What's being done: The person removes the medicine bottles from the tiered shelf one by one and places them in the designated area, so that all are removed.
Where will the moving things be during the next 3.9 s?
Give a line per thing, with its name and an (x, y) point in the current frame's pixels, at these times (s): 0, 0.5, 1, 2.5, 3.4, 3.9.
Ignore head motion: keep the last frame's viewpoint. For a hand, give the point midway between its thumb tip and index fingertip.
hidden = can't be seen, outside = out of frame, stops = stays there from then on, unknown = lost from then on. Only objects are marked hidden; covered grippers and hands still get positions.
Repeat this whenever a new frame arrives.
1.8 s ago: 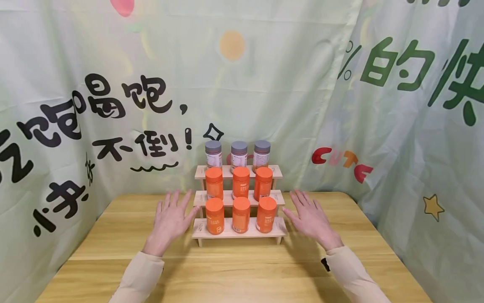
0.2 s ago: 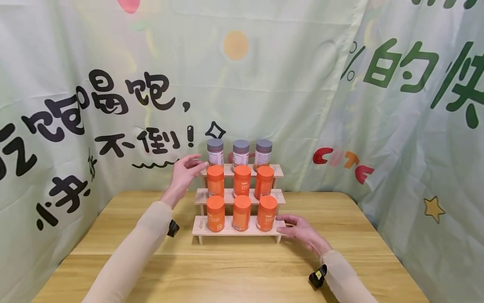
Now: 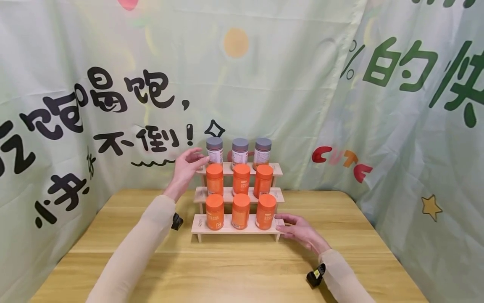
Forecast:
gray-capped medicine bottle: (215, 151) (215, 151) (215, 151) (196, 152) (182, 161) (179, 167)
left hand: (209, 153) (213, 147) (217, 145) (196, 144) (180, 152) (178, 159)

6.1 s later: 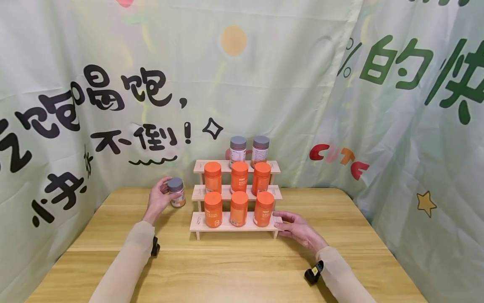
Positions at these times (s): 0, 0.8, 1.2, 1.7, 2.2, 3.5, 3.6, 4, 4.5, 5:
left hand: (178, 186) (181, 186) (180, 185) (178, 174) (184, 166) (227, 142) (227, 142) (233, 142) (239, 142) (241, 144)

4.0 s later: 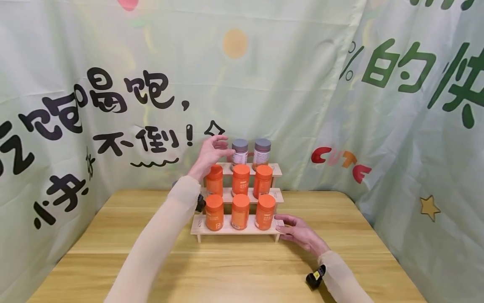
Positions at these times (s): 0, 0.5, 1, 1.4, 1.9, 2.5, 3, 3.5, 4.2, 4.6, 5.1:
gray-capped medicine bottle: (240, 152) (240, 152) (240, 152) (240, 152) (236, 148) (226, 141) (208, 141) (196, 149) (174, 162) (159, 169) (159, 177)
left hand: (235, 144) (240, 144) (243, 146) (243, 147) (239, 139) (230, 130) (211, 131) (197, 138) (174, 153) (158, 161) (158, 169)

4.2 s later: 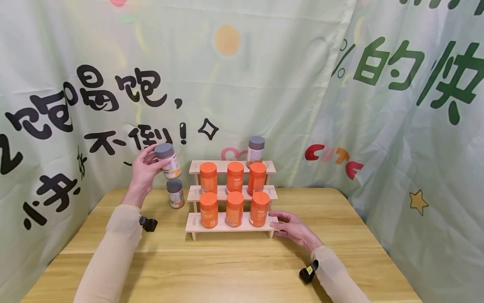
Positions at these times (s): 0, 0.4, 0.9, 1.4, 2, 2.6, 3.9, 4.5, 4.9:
gray-capped medicine bottle: (168, 161) (153, 168) (153, 176) (152, 183) (155, 191) stops
left hand: (167, 152) (151, 160) (152, 168) (151, 175) (153, 184) (154, 187) (154, 188) (152, 183) (149, 176)

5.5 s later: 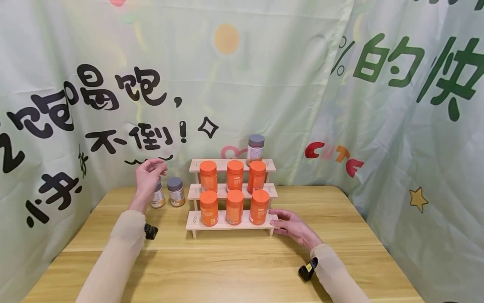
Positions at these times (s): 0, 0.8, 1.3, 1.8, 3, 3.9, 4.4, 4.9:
gray-capped medicine bottle: (256, 149) (256, 149) (256, 149) (256, 149) (256, 149) (255, 149) (252, 143) (248, 138)
left hand: (169, 162) (197, 155) (215, 149) (232, 144) (257, 139) (261, 142) (258, 133) (253, 127)

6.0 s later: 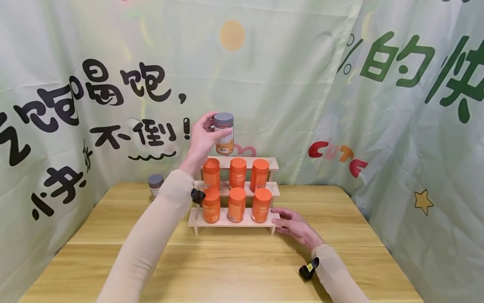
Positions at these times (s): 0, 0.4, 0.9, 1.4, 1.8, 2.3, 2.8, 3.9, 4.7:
gray-capped medicine bottle: (224, 134) (212, 135) (190, 144) (176, 153) (162, 166) (150, 176) (141, 185) (137, 193) (135, 190)
left hand: (229, 121) (216, 122) (193, 131) (179, 141) (165, 155) (151, 164) (142, 172) (138, 183) (137, 182)

